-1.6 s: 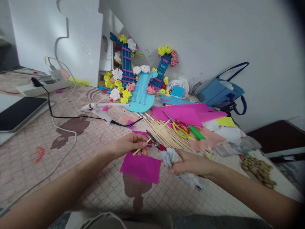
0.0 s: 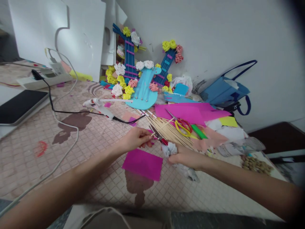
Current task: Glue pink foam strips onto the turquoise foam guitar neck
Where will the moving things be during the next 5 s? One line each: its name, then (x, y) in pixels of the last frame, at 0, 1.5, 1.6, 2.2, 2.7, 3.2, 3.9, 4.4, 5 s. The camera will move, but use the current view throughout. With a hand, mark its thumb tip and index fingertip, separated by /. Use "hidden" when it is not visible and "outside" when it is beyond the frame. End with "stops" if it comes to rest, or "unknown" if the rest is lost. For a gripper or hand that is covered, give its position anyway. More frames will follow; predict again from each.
cloth-wrapped red cutters: (170, 149) (189, 146) (190, 147) (180, 151) (181, 153) (178, 152) (176, 152) (178, 153) (173, 148)
wooden stick: (149, 137) hidden hidden (153, 133) (150, 143) (150, 143) (150, 144) (150, 144) (153, 134)
wooden stick: (166, 124) (164, 118) (164, 119) (157, 136) (155, 142) (155, 142) (154, 144) (155, 143) (156, 134)
left hand: (155, 137)/(155, 140) (160, 123)/(159, 126) (160, 121)/(160, 127) (162, 137)/(161, 140) (162, 142)/(163, 145) (162, 144)/(163, 147) (162, 143)/(161, 147) (160, 144)/(161, 148) (161, 138)/(158, 141)
right hand: (169, 162)/(165, 153) (185, 154)/(180, 138) (186, 156)/(179, 142) (180, 166)/(169, 152) (179, 166)/(172, 155) (179, 167)/(169, 153) (175, 166)/(166, 150) (179, 168)/(169, 154) (173, 160)/(165, 150)

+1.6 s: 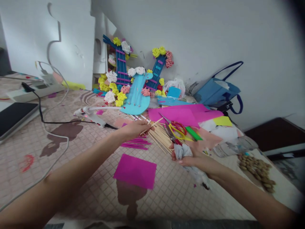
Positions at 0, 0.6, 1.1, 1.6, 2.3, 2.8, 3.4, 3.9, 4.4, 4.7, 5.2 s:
cloth-wrapped red cutters: (182, 151) (171, 157) (171, 158) (169, 158) (168, 158) (170, 159) (165, 153) (165, 143) (170, 112) (172, 102) (175, 106)
wooden stick: hidden (144, 139) (141, 149) (141, 150) (141, 151) (141, 150) (144, 140) (140, 134) (139, 134) (136, 133) (135, 132)
wooden stick: (154, 124) (146, 143) (144, 149) (144, 149) (143, 151) (144, 150) (145, 140) (141, 134) (141, 133) (138, 131) (137, 130)
left hand: (152, 126)/(152, 132) (152, 143)/(153, 146) (152, 148)/(154, 151) (153, 150)/(154, 153) (153, 149)/(152, 153) (151, 150)/(153, 154) (152, 144)/(150, 147) (148, 137)/(148, 143) (145, 136)/(147, 140) (142, 135)/(145, 139) (141, 134)/(143, 135)
right hand: (178, 161)/(171, 147) (170, 173)/(160, 158) (169, 172)/(163, 161) (169, 173)/(160, 159) (166, 173)/(158, 156) (169, 175)/(161, 160) (164, 166)/(157, 156) (164, 153)/(160, 149) unknown

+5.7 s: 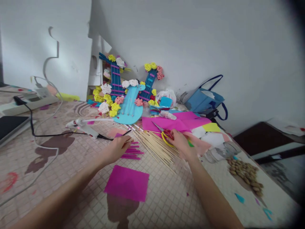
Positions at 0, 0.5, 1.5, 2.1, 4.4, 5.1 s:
yellow and red scissors: (166, 135) (174, 133) (181, 130) (191, 133) (174, 139) (171, 140)
long pink strip: (162, 125) (162, 125) (153, 136) (144, 156) (139, 157) (139, 157)
left hand: (132, 141)/(132, 146) (137, 135)/(138, 138) (128, 147)/(132, 148) (110, 168)/(115, 166) (120, 165)/(122, 167) (114, 166)/(116, 168)
right hand: (168, 137)/(170, 135) (175, 135)/(175, 131) (178, 132)/(179, 132) (185, 132)/(187, 135) (168, 139)/(168, 140) (166, 140)/(167, 142)

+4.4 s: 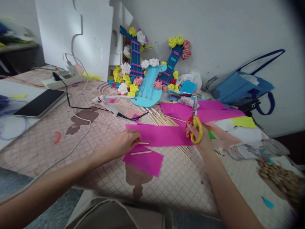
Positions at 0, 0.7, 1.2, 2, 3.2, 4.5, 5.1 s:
yellow and red scissors: (195, 125) (192, 126) (177, 130) (178, 125) (176, 135) (177, 136) (177, 142)
long pink strip: (159, 135) (159, 135) (159, 135) (159, 133) (187, 112) stops
wooden stick: (142, 144) (137, 144) (139, 139) hidden (142, 153) (142, 144) (142, 144)
left hand: (136, 142)/(138, 144) (131, 141)/(133, 144) (130, 143)/(136, 142) unknown
right hand: (187, 125)/(188, 127) (185, 125)/(186, 128) (175, 131)/(176, 125) (177, 126)/(176, 119) (169, 139)/(173, 132) (169, 138)/(175, 132) (171, 145)/(174, 139)

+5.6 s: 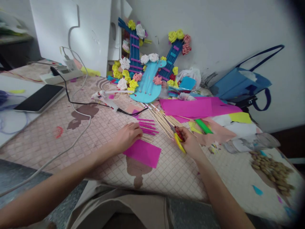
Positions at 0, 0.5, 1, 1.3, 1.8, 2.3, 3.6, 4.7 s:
yellow and red scissors: (177, 137) (177, 139) (178, 140) (179, 147) (180, 153) (182, 155) (177, 173) (173, 164)
small pink rectangular sheet: (143, 153) (143, 153) (143, 153) (143, 153) (144, 154) (145, 156) (140, 145) (138, 141)
wooden stick: (142, 138) (139, 148) (140, 149) (140, 149) (142, 150) (142, 152) (134, 145) (132, 144)
left hand: (140, 136)/(140, 140) (135, 144)/(135, 148) (136, 144)/(135, 148) (137, 145)/(137, 145) (143, 147)/(144, 142) (142, 150)/(142, 151) (142, 142)/(140, 147) (141, 141)/(139, 144)
right hand: (171, 139)/(175, 133) (170, 141)/(175, 134) (171, 142)/(175, 136) (172, 148)/(176, 141) (174, 155)/(176, 148) (174, 159)/(177, 150) (175, 184)/(168, 182) (170, 173)/(169, 176)

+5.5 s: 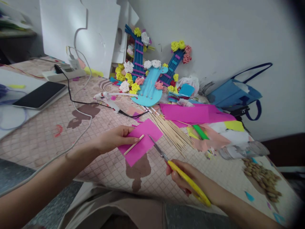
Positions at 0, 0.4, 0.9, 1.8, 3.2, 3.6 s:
small pink rectangular sheet: (140, 142) (140, 142) (140, 147) (141, 149) (139, 150) (138, 151)
wooden stick: (134, 145) (133, 145) (135, 150) stops
left hand: (142, 141)/(139, 145) (142, 141)/(136, 146) (144, 146)/(137, 152) (146, 148)/(137, 154) (145, 146)/(139, 151) (143, 148)/(135, 152)
right hand: (168, 171)/(170, 178) (169, 171)/(171, 179) (170, 175)/(165, 178) (169, 176)/(162, 176) (164, 171)/(166, 176) (167, 172)/(162, 176)

